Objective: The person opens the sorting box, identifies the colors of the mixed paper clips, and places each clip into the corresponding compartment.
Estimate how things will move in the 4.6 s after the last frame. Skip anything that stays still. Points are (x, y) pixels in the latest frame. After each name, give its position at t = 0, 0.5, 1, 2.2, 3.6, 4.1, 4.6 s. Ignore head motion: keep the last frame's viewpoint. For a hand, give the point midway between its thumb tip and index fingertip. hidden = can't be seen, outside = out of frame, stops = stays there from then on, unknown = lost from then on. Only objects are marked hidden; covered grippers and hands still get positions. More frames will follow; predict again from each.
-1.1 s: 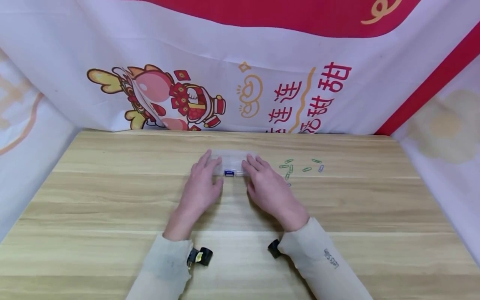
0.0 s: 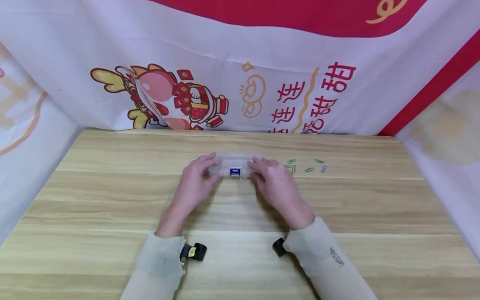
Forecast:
right hand: (246, 168) (243, 168) (234, 170) (236, 186) (248, 173) (249, 171) (258, 154)

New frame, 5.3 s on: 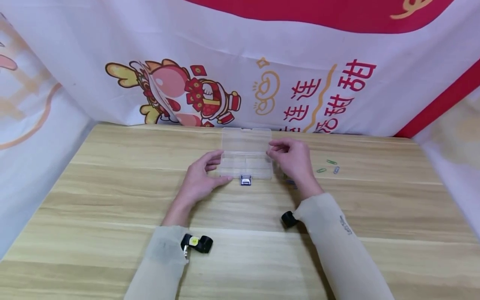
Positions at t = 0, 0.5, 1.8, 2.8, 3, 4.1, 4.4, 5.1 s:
green paper clip: (301, 176) (301, 176) (301, 176) (301, 176) (301, 176) (301, 175) (305, 173) (290, 167)
right hand: (266, 147) (280, 155) (299, 177) (300, 176) (300, 177) (300, 175) (304, 170) (290, 167)

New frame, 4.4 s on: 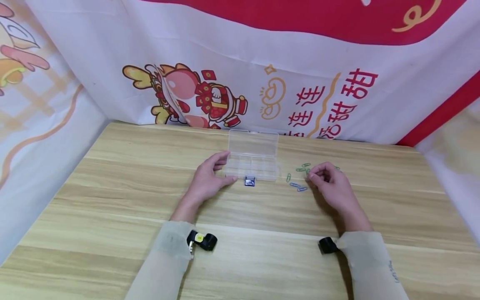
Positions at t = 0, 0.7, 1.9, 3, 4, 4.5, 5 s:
green paper clip: (307, 175) (293, 169) (273, 175) stops
right hand: (306, 172) (293, 169) (273, 173) (332, 169) (322, 172) (323, 174) (325, 169)

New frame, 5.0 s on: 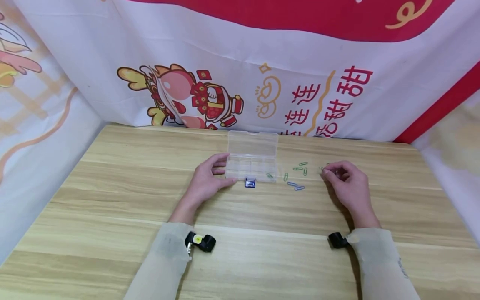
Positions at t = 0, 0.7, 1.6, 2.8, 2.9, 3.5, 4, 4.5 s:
green paper clip: (323, 170) (322, 163) (313, 165) (286, 171) (282, 172) (273, 174) stops
right hand: (322, 167) (321, 161) (312, 164) (286, 170) (282, 171) (274, 172) (275, 172) (292, 170)

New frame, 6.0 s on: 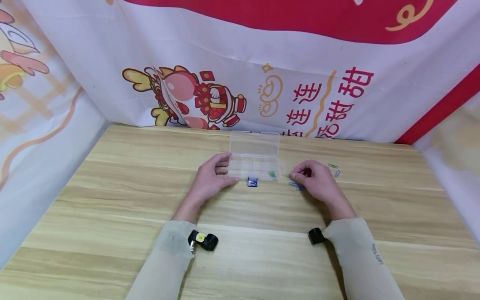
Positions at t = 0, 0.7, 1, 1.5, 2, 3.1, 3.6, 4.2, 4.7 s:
green paper clip: (289, 176) (308, 157) (304, 159) (289, 163) (278, 168) (275, 172) stops
right hand: (290, 174) (309, 157) (305, 159) (290, 164) (278, 167) (276, 169) (292, 162) (338, 159) (331, 163)

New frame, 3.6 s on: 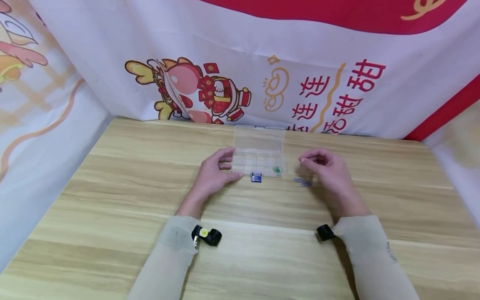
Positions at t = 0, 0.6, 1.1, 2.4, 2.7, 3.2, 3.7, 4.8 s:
green paper clip: (340, 162) (340, 162) (338, 162) (344, 162) (346, 161) (350, 154) (345, 151) (307, 153)
right hand: (297, 158) (345, 156) (337, 160) (344, 157) (346, 156) (346, 154) (341, 148) (304, 152)

